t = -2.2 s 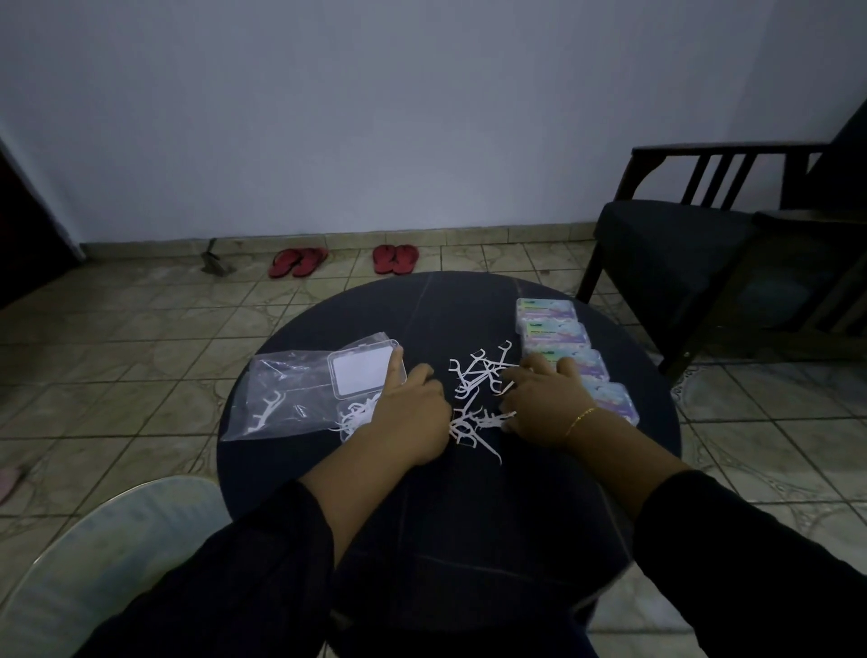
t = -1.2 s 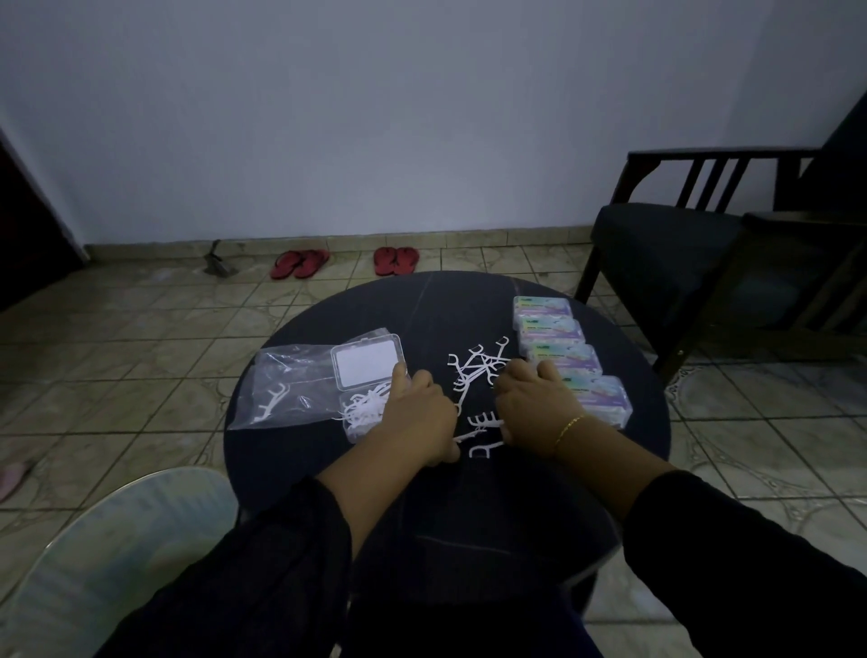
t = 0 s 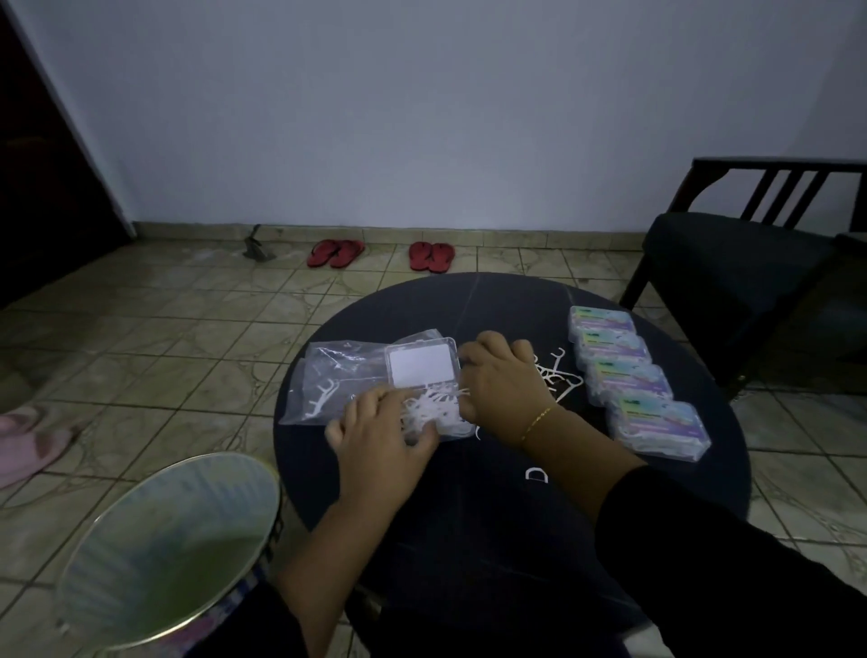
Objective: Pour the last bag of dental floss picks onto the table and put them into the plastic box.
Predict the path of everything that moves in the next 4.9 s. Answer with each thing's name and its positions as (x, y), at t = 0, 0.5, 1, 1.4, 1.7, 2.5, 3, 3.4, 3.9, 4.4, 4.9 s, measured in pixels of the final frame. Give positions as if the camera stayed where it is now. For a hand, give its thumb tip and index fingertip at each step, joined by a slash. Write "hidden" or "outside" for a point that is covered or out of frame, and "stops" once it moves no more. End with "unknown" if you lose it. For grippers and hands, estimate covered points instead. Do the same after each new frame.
pile of white floss picks: (555, 374) (555, 374) (555, 374) (555, 374) (555, 374) (555, 374) (555, 374) (555, 374) (555, 374) (541, 373) (538, 378)
left hand: (434, 416)/(414, 386) (418, 417)/(382, 388) (407, 427)/(411, 389) (410, 422)/(410, 381) (410, 421)/(411, 396) (411, 418)/(391, 384) (412, 427)/(408, 378) (463, 446)/(472, 423) (503, 451)/(488, 452) (538, 391)/(498, 331) (513, 380)/(512, 373)
right hand: (469, 408)/(475, 395) (466, 398)/(482, 370) (456, 408)/(450, 394) (462, 401)/(451, 393) (460, 393)/(455, 382) (464, 402)/(467, 372) (464, 401)/(463, 370) (553, 432)/(538, 428) (561, 413)/(558, 409) (529, 403)/(539, 349) (536, 387)/(542, 372)

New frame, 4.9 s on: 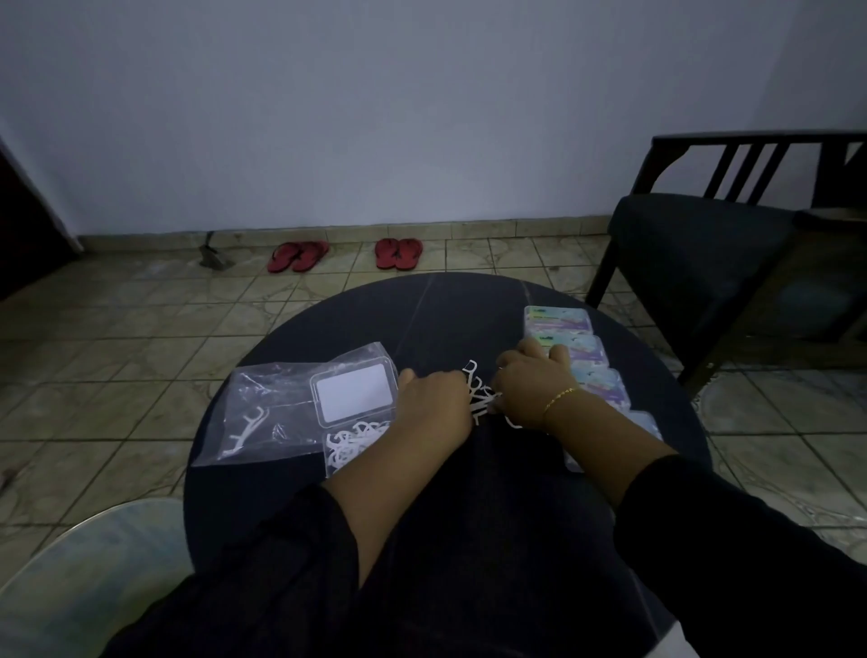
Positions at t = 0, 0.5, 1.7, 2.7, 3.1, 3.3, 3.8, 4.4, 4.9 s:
pile of white floss picks: (482, 396) (480, 405) (473, 394) (353, 443) (364, 437) (364, 437) (364, 437) hidden hidden
left hand: (459, 397)/(459, 388) (459, 410)/(447, 409) (448, 386)/(449, 386) (350, 461)/(314, 408) (341, 459)/(328, 436) (342, 465)/(343, 453) (346, 459)/(331, 422) (345, 458)/(335, 415) (346, 457)/(328, 410)
right hand: (485, 402)/(494, 383) (493, 400)/(496, 383) (518, 363)/(512, 373) (381, 469)/(384, 454) (405, 427)/(420, 394) (397, 438)/(398, 423) (396, 429)/(401, 397) (400, 408)/(395, 411) (396, 409)/(385, 404)

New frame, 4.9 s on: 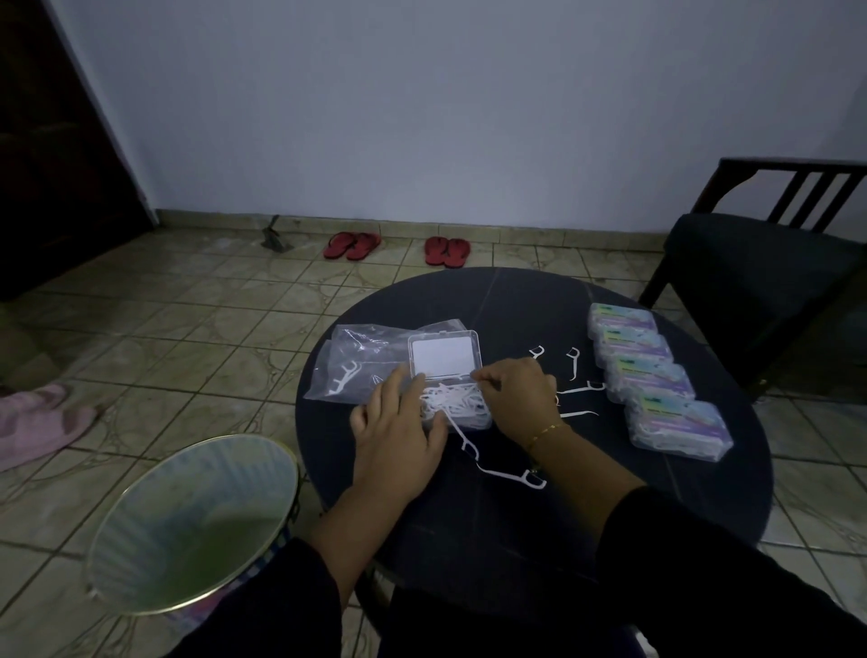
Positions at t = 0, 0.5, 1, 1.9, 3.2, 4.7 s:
left hand: (439, 408)/(423, 368) (439, 405)/(426, 362) (437, 407)/(426, 369) (439, 407)/(423, 361) (450, 409)/(452, 406) (534, 424)/(534, 420)
right hand: (481, 374)/(468, 371) (466, 383)/(453, 361) (490, 372)/(471, 358) (467, 399)/(458, 376) (508, 466)/(512, 462) (584, 407)/(573, 397)

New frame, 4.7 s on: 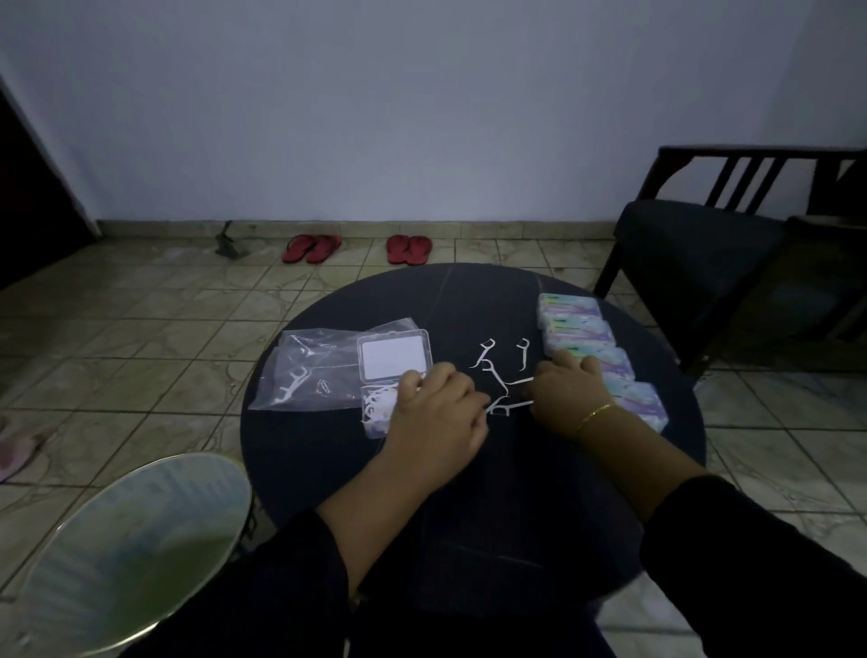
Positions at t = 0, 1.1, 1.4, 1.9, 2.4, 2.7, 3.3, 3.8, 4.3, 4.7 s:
white floss pick: hidden (516, 422) (520, 430) (443, 381) hidden hidden hidden hidden hidden hidden
white floss pick: hidden (507, 398) (509, 405) (486, 401) (448, 363) hidden hidden hidden hidden hidden
white floss pick: (523, 353) (523, 353) (523, 353) (523, 353) (523, 353) (523, 353) (523, 353) (523, 353) (523, 353) (499, 339)
left hand: (480, 418)/(481, 413) (507, 423)/(487, 415) (517, 435)/(490, 428) (430, 378)/(432, 381) (380, 361)/(394, 351) (356, 392)/(369, 355) (356, 410)/(337, 373) (378, 422)/(369, 360) (374, 418)/(366, 358) (375, 414)/(368, 357)
right hand: (531, 396)/(522, 388) (522, 382)/(519, 371) (509, 396)/(514, 383) (501, 406)/(509, 391) (459, 366)/(470, 357) (410, 373)/(416, 369) (441, 380)/(435, 373) (491, 380)/(496, 375) (485, 373)/(498, 370) (467, 358)/(479, 348)

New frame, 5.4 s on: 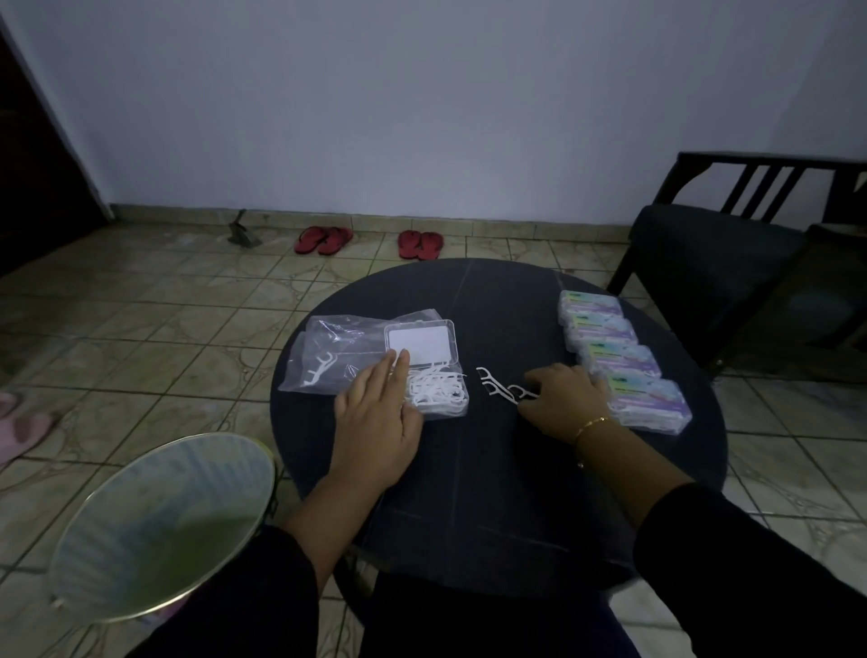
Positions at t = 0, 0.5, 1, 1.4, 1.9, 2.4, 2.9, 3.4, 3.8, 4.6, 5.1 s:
white floss pick: (512, 393) (499, 416) (486, 416) (492, 405) (485, 387) (477, 367) (481, 379) (437, 375) hidden hidden hidden
left hand: (410, 403)/(401, 349) (407, 401)/(400, 350) (405, 400)/(397, 348) (403, 400)/(394, 349) (400, 391)/(375, 348) (407, 393)/(389, 347) (403, 392)/(383, 348) (438, 397)/(385, 342) (430, 397)/(395, 348) (433, 390)/(415, 344) (441, 387)/(429, 327)
right hand: (522, 397)/(522, 377) (509, 401)/(507, 387) (496, 403)/(498, 397) (508, 401)/(512, 396) (438, 349)/(444, 347) (478, 340)/(473, 357) (493, 388)/(508, 393) (441, 366)/(436, 372) (445, 367)/(442, 358) (455, 366)/(448, 355) (449, 372)/(447, 350)

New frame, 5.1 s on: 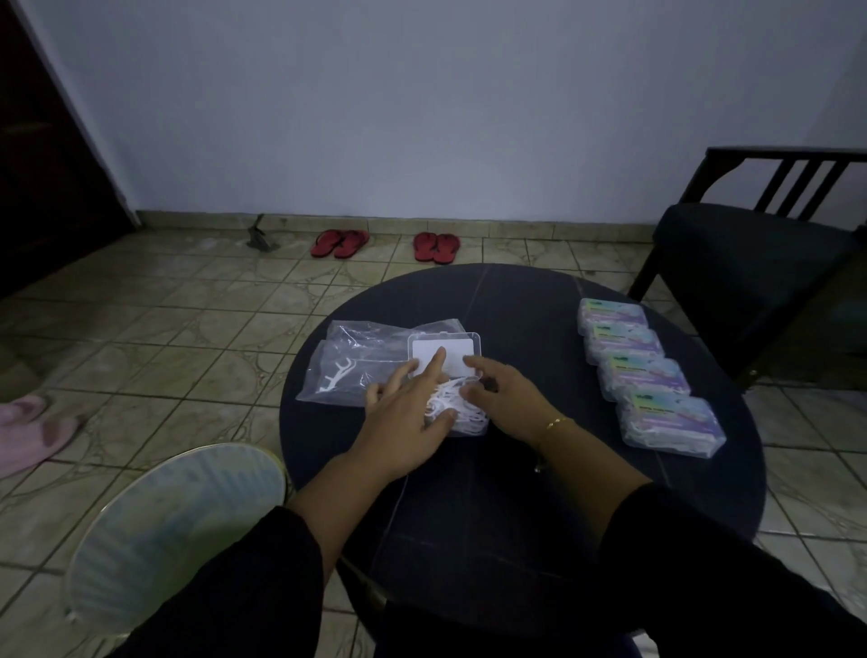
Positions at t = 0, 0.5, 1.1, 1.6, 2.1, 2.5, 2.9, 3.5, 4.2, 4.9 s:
clear plastic floss box with hinged lid: (447, 384) (448, 384) (450, 383) (453, 390) (452, 408) (452, 408) (453, 408) stops
left hand: (453, 404)/(441, 341) (443, 399)/(407, 353) (460, 408)/(406, 356) (459, 413)/(395, 359) (454, 418)/(392, 360) (435, 422)/(404, 393) (426, 416)/(408, 392) (431, 428)/(417, 407) (449, 426)/(423, 405) (437, 421)/(429, 379)
right hand: (462, 388)/(460, 364) (485, 377)/(478, 369) (487, 366)/(506, 345) (478, 352)/(474, 340) (476, 411)/(475, 398) (478, 418)/(474, 391) (474, 425)/(470, 398) (477, 429)/(467, 403) (480, 427)/(470, 402) (481, 433)/(476, 398)

